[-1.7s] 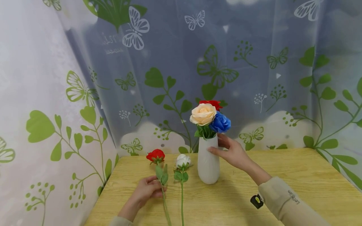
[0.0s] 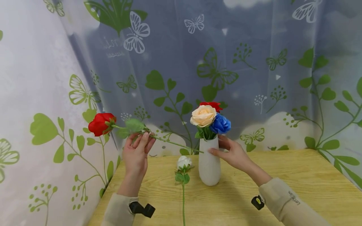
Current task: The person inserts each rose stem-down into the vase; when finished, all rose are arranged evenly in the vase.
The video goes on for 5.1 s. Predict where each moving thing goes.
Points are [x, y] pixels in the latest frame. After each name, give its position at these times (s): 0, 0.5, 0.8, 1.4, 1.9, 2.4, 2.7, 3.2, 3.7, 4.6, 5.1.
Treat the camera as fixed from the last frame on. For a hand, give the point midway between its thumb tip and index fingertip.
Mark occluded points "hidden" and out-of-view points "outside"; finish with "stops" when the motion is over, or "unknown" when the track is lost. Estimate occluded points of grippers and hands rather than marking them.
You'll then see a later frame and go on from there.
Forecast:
red rose: [110, 124] [110, 118] [112, 115] [112, 106] [120, 102] [163, 99] [174, 102] [182, 108] [178, 105] [185, 109] [192, 116]
left hand: [147, 132] [149, 125] [151, 122] [157, 116] [165, 116] [191, 121] [199, 125] [203, 131] [192, 124] [193, 117] [200, 127]

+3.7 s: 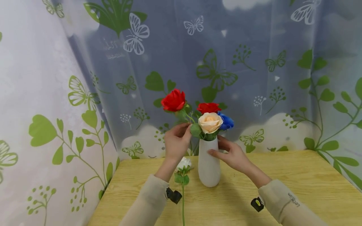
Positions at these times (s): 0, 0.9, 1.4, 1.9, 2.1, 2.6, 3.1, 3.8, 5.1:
red rose: [178, 106] [185, 110] [191, 117] stops
left hand: [192, 125] [193, 118] [200, 128] [200, 128] [200, 127] [190, 127] [182, 144] [179, 171] [182, 181]

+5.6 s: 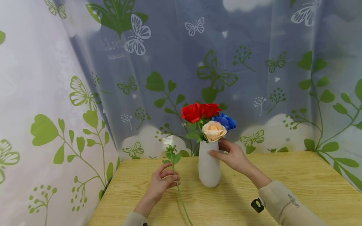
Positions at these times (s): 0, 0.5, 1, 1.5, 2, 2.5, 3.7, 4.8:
white rose: [170, 148] [147, 131] [127, 117] [121, 116] [119, 113] [117, 106] [175, 101] [180, 103]
left hand: [176, 167] [165, 149] [154, 130] [154, 125] [154, 121] [155, 117] [196, 122] [194, 119]

